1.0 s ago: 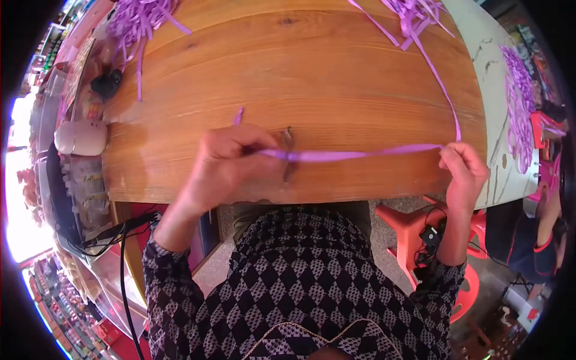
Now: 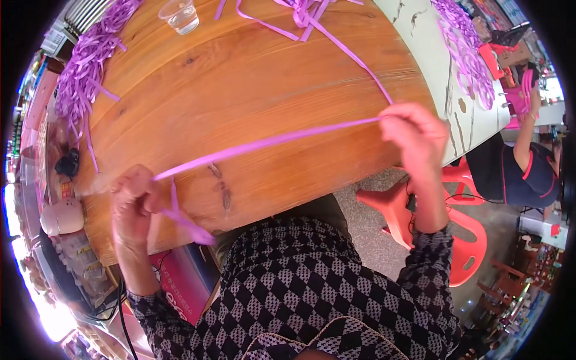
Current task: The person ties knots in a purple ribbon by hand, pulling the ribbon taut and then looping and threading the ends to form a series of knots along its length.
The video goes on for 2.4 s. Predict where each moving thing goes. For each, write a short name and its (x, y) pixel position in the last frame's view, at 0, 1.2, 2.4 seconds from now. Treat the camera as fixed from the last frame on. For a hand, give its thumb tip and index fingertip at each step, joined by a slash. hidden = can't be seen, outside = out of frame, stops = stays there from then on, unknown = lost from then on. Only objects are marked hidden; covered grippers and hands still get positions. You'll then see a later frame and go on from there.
purple ribbon strip: (252, 146) (231, 110) (241, 109)
left hand: (143, 179)/(143, 188) (237, 176)/(240, 158) (276, 192)/(273, 184)
right hand: (390, 120)/(384, 113) (280, 167)/(271, 151) (284, 182)/(285, 171)

